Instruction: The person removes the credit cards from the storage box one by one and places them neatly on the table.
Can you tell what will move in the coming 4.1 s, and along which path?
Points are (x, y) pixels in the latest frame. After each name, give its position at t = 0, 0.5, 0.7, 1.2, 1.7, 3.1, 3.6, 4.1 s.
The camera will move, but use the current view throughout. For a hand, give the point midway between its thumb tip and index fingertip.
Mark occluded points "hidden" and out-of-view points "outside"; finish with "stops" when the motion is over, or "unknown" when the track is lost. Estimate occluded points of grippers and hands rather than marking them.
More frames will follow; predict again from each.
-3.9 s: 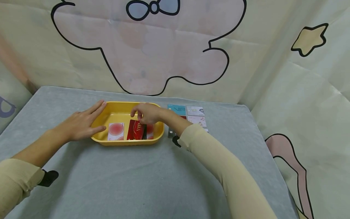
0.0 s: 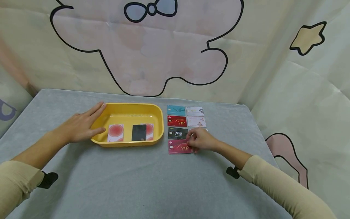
right hand: (189, 144) (189, 141) (186, 132) (162, 112) (144, 119) (137, 124) stops

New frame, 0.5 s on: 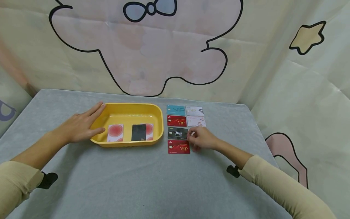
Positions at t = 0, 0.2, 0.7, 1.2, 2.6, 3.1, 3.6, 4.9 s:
right hand: (189, 140) (186, 132) (162, 112) (144, 119) (136, 124) (136, 125) (134, 124) (146, 123)

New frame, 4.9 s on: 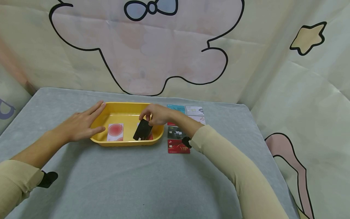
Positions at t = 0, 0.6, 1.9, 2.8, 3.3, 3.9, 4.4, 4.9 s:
black card: (143, 130) (144, 131) (189, 123) (202, 140) (203, 146) (202, 147) (199, 148) (199, 148)
right hand: (146, 123) (147, 128) (197, 117) (209, 135) (212, 142) (211, 144) (198, 127) (166, 117)

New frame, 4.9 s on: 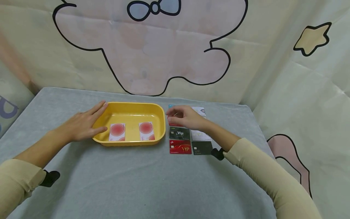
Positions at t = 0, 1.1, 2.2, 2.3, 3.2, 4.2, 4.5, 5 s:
white card with pink circles: (147, 131) (147, 131) (147, 131) (147, 131) (147, 132) (148, 131) (150, 131) (155, 129)
right hand: (168, 118) (146, 124) (145, 122) (145, 122) (146, 126) (145, 124) (148, 127) (156, 125)

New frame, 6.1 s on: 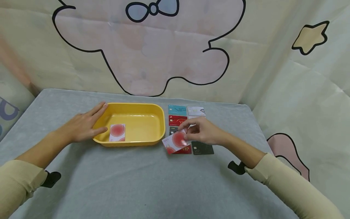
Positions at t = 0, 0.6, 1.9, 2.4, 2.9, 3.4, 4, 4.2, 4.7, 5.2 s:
white card with pink circles: (177, 141) (183, 159) (182, 162) (175, 161) stops
right hand: (183, 135) (189, 154) (191, 160) (188, 151) (170, 120) (147, 107) (131, 116) (128, 120) (124, 125) (119, 126)

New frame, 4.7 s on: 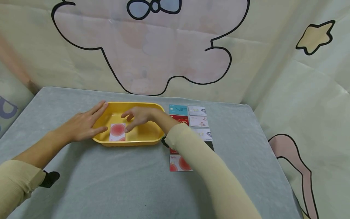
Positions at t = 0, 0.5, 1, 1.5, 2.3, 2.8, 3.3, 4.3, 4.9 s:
white card with pink circles: (118, 132) (117, 132) (116, 133) (118, 133) (121, 131) (125, 132) (137, 124) (174, 136) (191, 155)
right hand: (124, 125) (119, 125) (118, 126) (118, 127) (119, 124) (121, 125) (134, 115) (179, 128) (198, 146)

